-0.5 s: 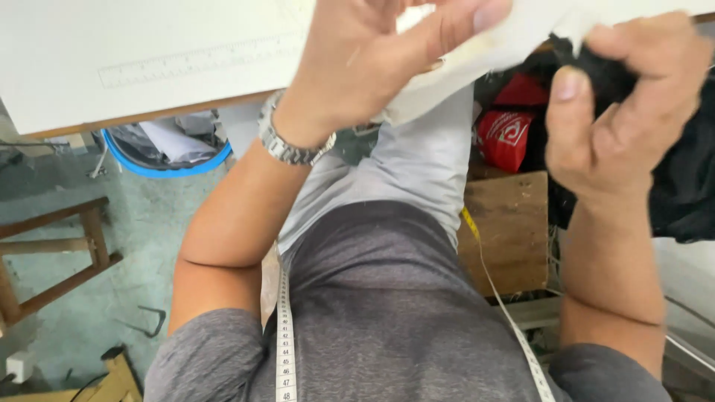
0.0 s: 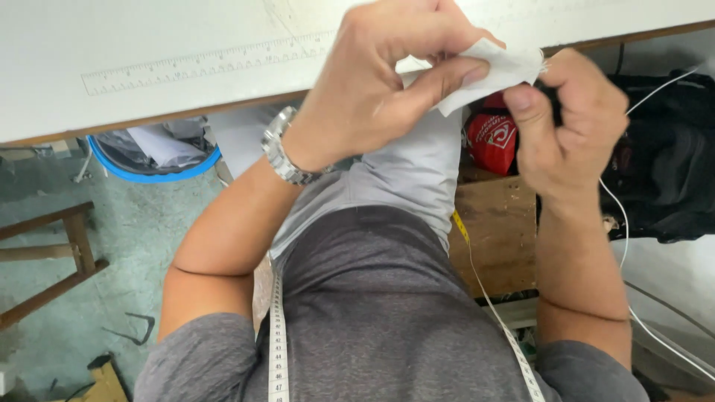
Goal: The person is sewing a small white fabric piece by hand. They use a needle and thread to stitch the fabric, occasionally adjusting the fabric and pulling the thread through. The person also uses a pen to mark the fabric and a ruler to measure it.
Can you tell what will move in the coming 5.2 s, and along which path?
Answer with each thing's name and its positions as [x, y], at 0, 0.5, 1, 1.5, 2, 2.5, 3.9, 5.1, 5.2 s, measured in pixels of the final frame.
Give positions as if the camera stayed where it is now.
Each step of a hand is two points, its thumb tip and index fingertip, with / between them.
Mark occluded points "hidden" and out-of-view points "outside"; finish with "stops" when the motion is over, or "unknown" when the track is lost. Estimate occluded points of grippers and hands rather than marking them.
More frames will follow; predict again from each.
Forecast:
small white fabric piece: [503, 69] [487, 75] [480, 55] [459, 54] [451, 51] [446, 53] [432, 104] [416, 100] [421, 98]
black flathead screwdriver: [569, 90] [565, 98] [541, 85] [528, 87] [509, 86] [510, 86] [498, 79] [474, 76] [472, 72]
left hand: [481, 64]/[497, 56] [473, 46]/[477, 43] [477, 26]/[486, 12] [449, 33]/[461, 22] [443, 34]/[452, 15] [440, 38]/[440, 25] [417, 61]/[421, 64] [413, 74]/[407, 73] [420, 73]/[417, 62]
right hand: [521, 86]/[518, 81] [530, 82]/[536, 72] [513, 72]/[518, 70] [500, 72]/[505, 66] [482, 72]/[490, 70] [486, 67]/[490, 62] [448, 89]/[454, 94] [428, 85]/[432, 84] [429, 76]/[433, 74]

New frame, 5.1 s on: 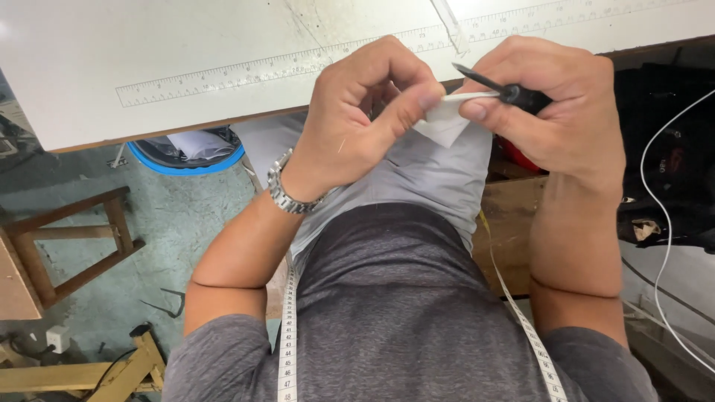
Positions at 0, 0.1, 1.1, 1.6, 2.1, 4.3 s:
small white fabric piece: [445, 121] [451, 119] [499, 120] [475, 108] [470, 86] [396, 85]
black flathead screwdriver: [509, 94] [507, 90] [629, 67] [537, 124] [519, 110] hidden
left hand: [444, 100]/[436, 97] [451, 100]/[448, 86] [499, 96]/[508, 65] [473, 77]/[481, 54] [460, 62]/[473, 43] [363, 44]/[322, 66]
right hand: [459, 103]/[463, 100] [460, 93]/[464, 89] [591, 74]/[581, 51] [512, 123]/[502, 106] [498, 111]/[494, 107] [439, 53]/[458, 71]

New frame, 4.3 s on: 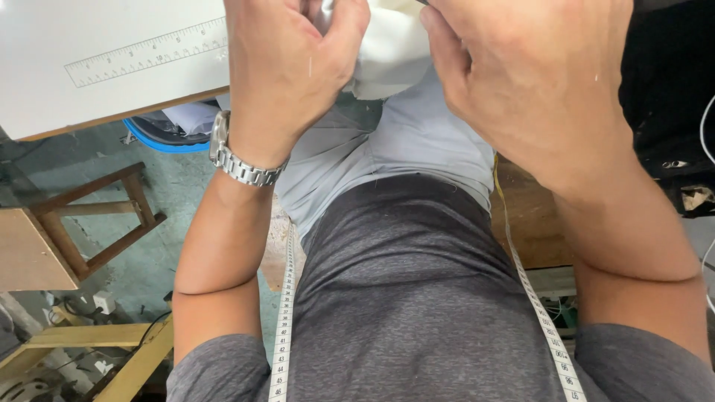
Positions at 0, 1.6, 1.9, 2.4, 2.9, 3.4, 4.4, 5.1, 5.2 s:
small white fabric piece: [385, 47] [404, 47] [398, 29] [397, 60] [395, 65] [390, 70] [396, 67] [382, 73] [383, 71]
black flathead screwdriver: hidden hidden [503, 28] [512, 34] [496, 52] [479, 64] [473, 74] [567, 74] [673, 73]
left hand: outside/[289, 29] outside/[322, 40] outside [411, 7]/outside [393, 11]/outside [386, 26]/outside [386, 44]/[386, 7] [360, 48]/[359, 26] [371, 57]/[361, 35]
right hand: outside/[464, 22] outside/[472, 12] [468, 17]/[492, 4] [492, 8]/[504, 12] [467, 37]/[481, 27] [449, 58]/[450, 19] [445, 56]/[454, 46] [501, 47]/[505, 61] [558, 49]/[564, 13]

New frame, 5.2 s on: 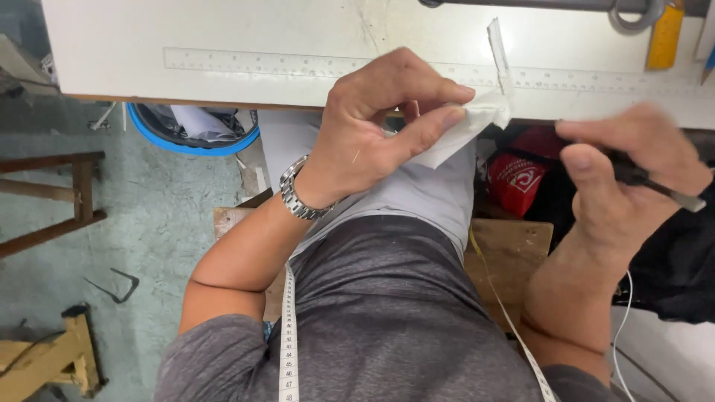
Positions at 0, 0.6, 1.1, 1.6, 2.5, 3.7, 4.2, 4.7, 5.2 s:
small white fabric piece: [467, 125] [463, 137] [498, 140] [480, 166] [467, 142] [525, 114] [578, 114] [524, 140] [489, 139]
black flathead screwdriver: [631, 175] [563, 132] [601, 125] [573, 131] [510, 139] [624, 134] [622, 188] [638, 114] [595, 115]
left hand: [457, 114]/[463, 98] [455, 115]/[460, 105] [505, 115]/[512, 110] [499, 137]/[515, 125] [467, 109]/[471, 92] [516, 86]/[516, 80] [577, 51]/[567, 41] [524, 119]/[548, 129] [506, 85]/[487, 102]
right hand: [567, 144]/[566, 125] [502, 106]/[503, 108] [518, 92]/[533, 99] [496, 133]/[507, 126] [473, 97]/[479, 108] [571, 96]/[622, 74] [561, 168]/[536, 161] [518, 106]/[529, 93] [493, 101]/[518, 73]

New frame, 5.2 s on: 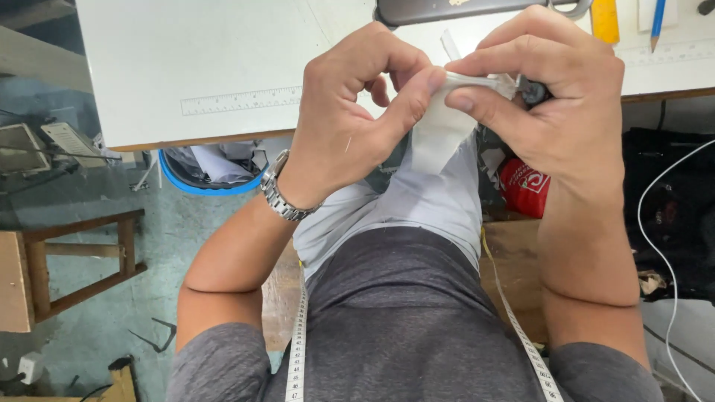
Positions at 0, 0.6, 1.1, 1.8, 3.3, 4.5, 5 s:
small white fabric piece: [442, 125] [435, 125] [443, 122] [437, 135] [452, 138] [443, 124] [445, 138]
black flathead screwdriver: [532, 90] [521, 92] [515, 89] [488, 101] [492, 131] [490, 120] [494, 123]
left hand: [434, 75]/[426, 92] [437, 87]/[436, 89] [428, 100]/[441, 84] [434, 114]/[447, 110] [444, 129]/[447, 112] [450, 135]/[450, 99] [442, 111]/[445, 113]
right hand: [443, 95]/[459, 69] [452, 86]/[466, 87] [458, 93]/[463, 94] [437, 123]/[455, 120] [508, 125]/[500, 119] [453, 124]/[466, 119] [451, 125]/[467, 120]

